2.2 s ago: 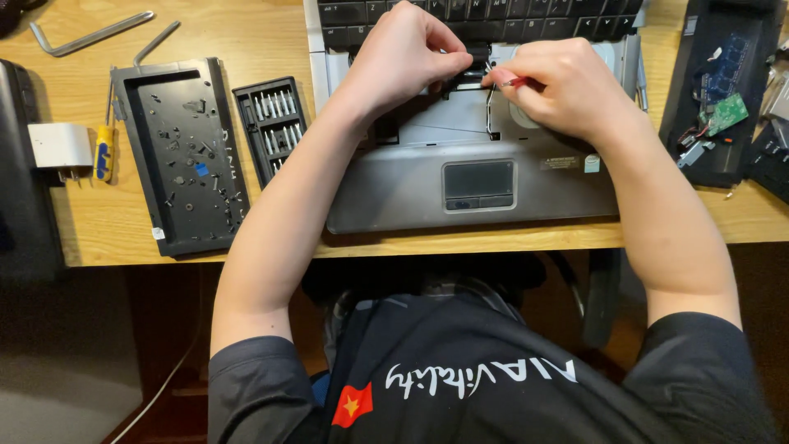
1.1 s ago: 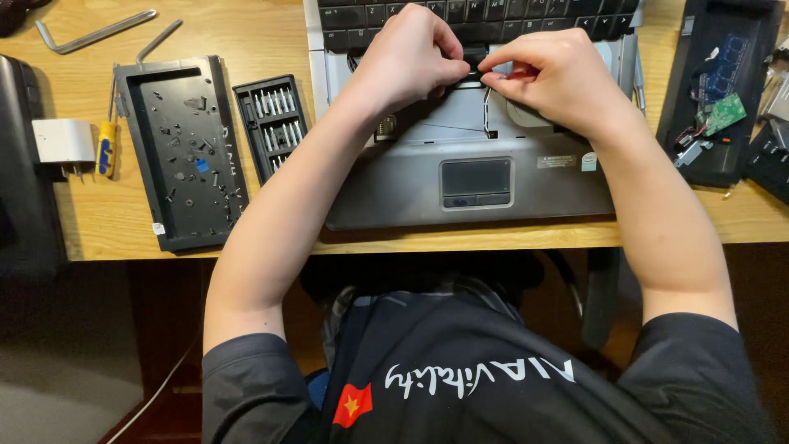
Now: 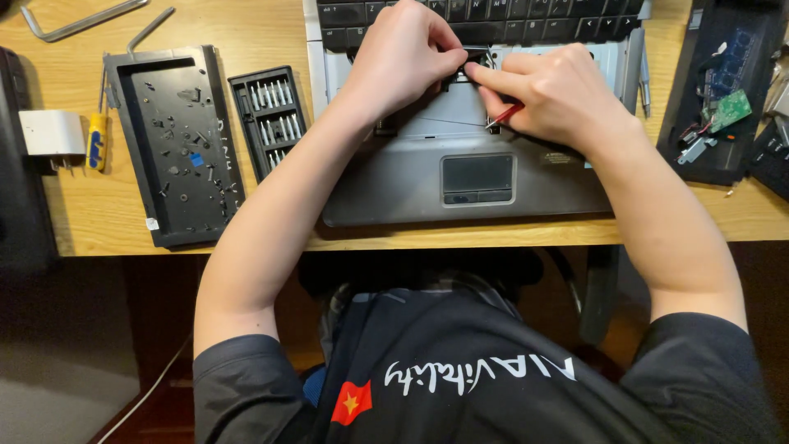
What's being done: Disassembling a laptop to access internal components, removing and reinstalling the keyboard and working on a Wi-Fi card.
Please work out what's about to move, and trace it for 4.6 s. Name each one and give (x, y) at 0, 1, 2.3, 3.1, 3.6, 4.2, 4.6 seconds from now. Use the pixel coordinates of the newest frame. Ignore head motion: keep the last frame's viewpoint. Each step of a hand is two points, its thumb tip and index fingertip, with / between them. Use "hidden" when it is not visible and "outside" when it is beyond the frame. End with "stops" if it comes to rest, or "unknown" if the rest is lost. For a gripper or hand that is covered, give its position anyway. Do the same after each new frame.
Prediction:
red-handled tweezers: (508, 112) (515, 100) (503, 102) (504, 98) (561, 44) (570, 19) (545, 48)
left hand: (457, 52)/(455, 53) (456, 54)/(458, 59) (457, 53)/(458, 52) (469, 59)/(461, 51) (468, 57)/(460, 4) (473, 65)/(480, 5) (469, 63)/(469, 9)
right hand: (490, 84)/(474, 72) (508, 92)/(471, 69) (498, 95)/(468, 72) (505, 100)/(477, 78) (544, 62)/(509, 67) (548, 38)/(522, 37) (520, 51)/(508, 63)

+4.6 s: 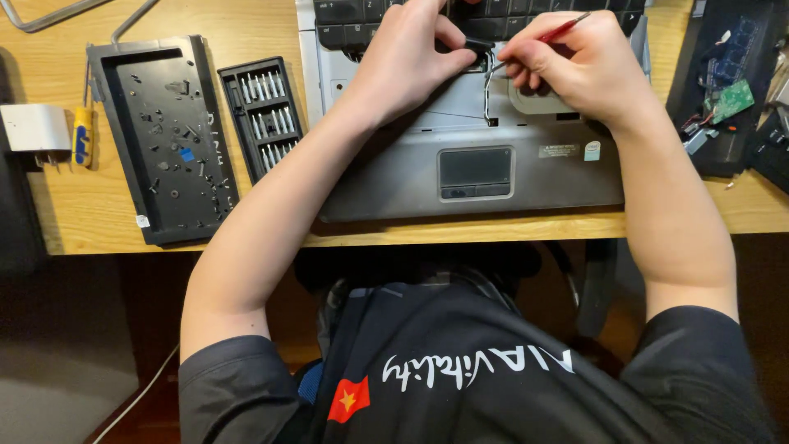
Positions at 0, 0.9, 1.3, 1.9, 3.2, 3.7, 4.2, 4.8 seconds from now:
black laptop keyboard: (477, 15) (479, 8) (480, 4) (482, 4) (482, 6) (485, 5) (487, 2) outside
red-handled tweezers: (542, 39) (517, 65) (544, 37) (534, 53) (542, 33) (528, 49) (519, 55) (536, 28)
left hand: (466, 55)/(465, 0) (456, 50)/(462, 6) (456, 56)/(461, 8) (464, 55)/(477, 4) (459, 79)/(463, 55) (464, 82)/(462, 59) (467, 80)/(465, 54) (462, 71)/(462, 49)
right hand: (517, 42)/(506, 56) (489, 73)/(479, 62) (518, 45)/(507, 54) (510, 59)/(501, 60) (515, 34)/(505, 47) (501, 54)/(488, 53) (493, 59)/(483, 57) (508, 39)/(500, 44)

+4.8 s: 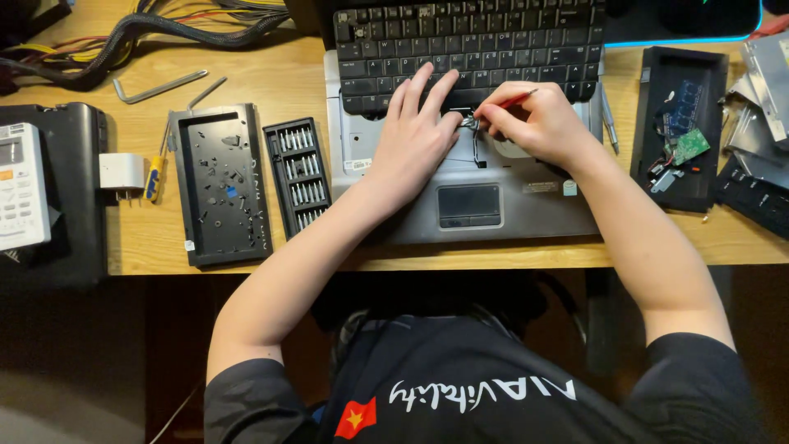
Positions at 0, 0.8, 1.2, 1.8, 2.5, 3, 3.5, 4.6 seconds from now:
black laptop keyboard: (469, 54) (474, 58) (484, 63) (481, 84) (477, 86) (478, 86) (474, 97) (464, 118)
red-handled tweezers: (508, 102) (620, 60) (647, 60) (630, 70) (624, 73) (628, 75) (628, 74) (614, 86)
left hand: (454, 135)/(453, 119) (383, 100)/(339, 43) (375, 92)/(342, 47) (369, 114)/(332, 46) (369, 119)/(333, 53) (365, 117)/(339, 56) (348, 107)/(338, 66) (368, 157)/(338, 80)
right hand: (487, 110)/(482, 114) (612, 53)/(616, 36) (614, 50)/(615, 28) (601, 62)/(616, 36) (596, 62)/(613, 33) (598, 63)/(613, 35) (592, 73)/(608, 52) (575, 104)/(595, 78)

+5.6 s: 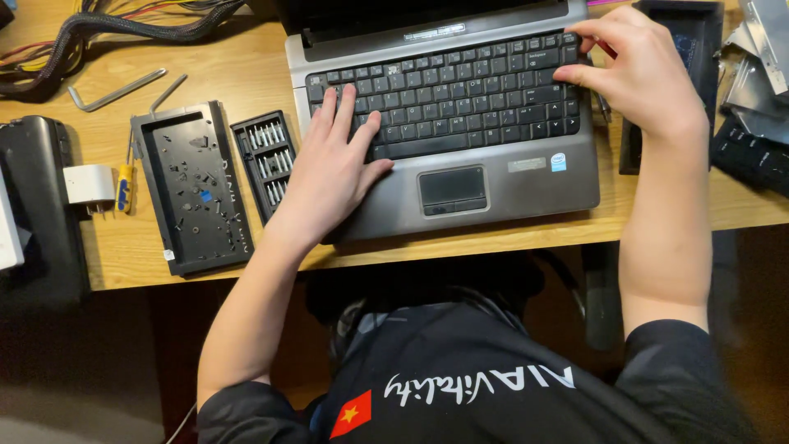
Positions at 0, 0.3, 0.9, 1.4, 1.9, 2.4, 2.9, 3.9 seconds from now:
black laptop keyboard: (444, 96) (439, 100) (435, 111) (436, 105) (436, 96) (423, 95) stops
red-handled tweezers: (589, 43) (559, 71) (505, 120) (544, 122) hidden hidden hidden (592, 8)
left hand: (386, 162)/(379, 115) (405, 165)/(400, 111) (406, 154)/(398, 119) (429, 145)/(438, 79) (465, 92)/(460, 61) (502, 58)/(515, 26) (505, 33)/(508, 16) (448, 47)/(451, 4)
right hand: (566, 79)/(578, 35) (565, 80)/(578, 36) (487, 125)/(489, 78) (512, 148)/(527, 72) (571, 70)/(582, 44) (569, 23)/(581, 37) (564, 35)/(562, 37) (569, 40)/outside

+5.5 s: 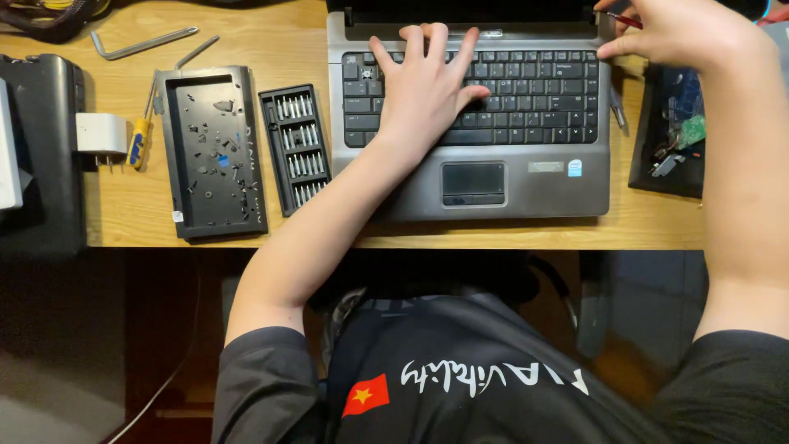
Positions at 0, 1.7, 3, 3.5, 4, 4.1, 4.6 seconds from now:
silver laptop: (472, 111) (472, 111) (472, 111) (453, 80) (477, 67) (475, 73) (480, 110)
left hand: (483, 93)/(469, 28) (550, 65)/(574, 20) (352, 73)/(336, 42) (364, 69)/(355, 23) (367, 56)/(368, 37) (376, 55)/(374, 41) (385, 128)/(384, 101)

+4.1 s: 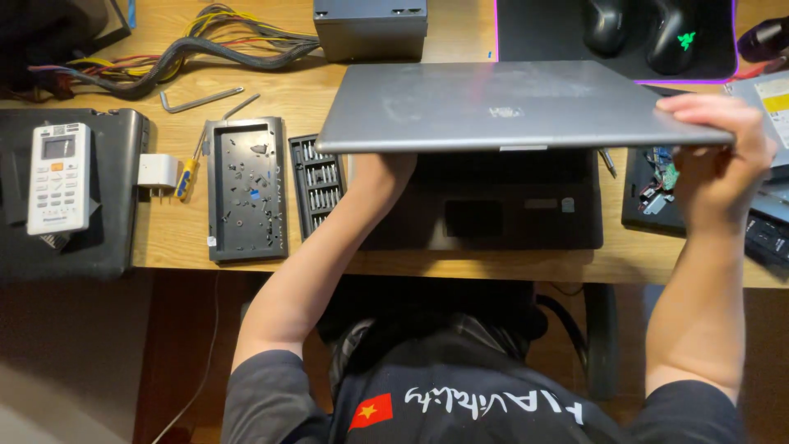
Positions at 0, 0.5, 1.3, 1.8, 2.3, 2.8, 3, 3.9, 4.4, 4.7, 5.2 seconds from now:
silver laptop: (493, 126) (498, 154) (488, 166) (487, 164) (487, 164) (488, 157) (484, 157) stops
red-handled tweezers: hidden hidden hidden (631, 282) hidden hidden hidden (668, 146) (487, 236) (346, 215) (209, 181)
left hand: (416, 116)/(414, 106) (420, 173)/(421, 151) (431, 258)/(464, 229) (434, 263)/(460, 234) (420, 192)/(412, 188) (413, 64)/(400, 74) (412, 59)/(398, 80) (489, 244)/(512, 207) (473, 240)/(475, 229) (330, 202)/(330, 194) (207, 186)/(205, 181)
right hand: (693, 114)/(689, 120) (663, 185)/(665, 179) (626, 257)/(614, 225) (603, 266)/(606, 230) (618, 217)/(613, 199) (538, 60)/(552, 70) (538, 49)/(555, 66) (662, 160)/(664, 136) (507, 238)/(505, 233) (549, 215)/(536, 234) (521, 209)/(514, 225)

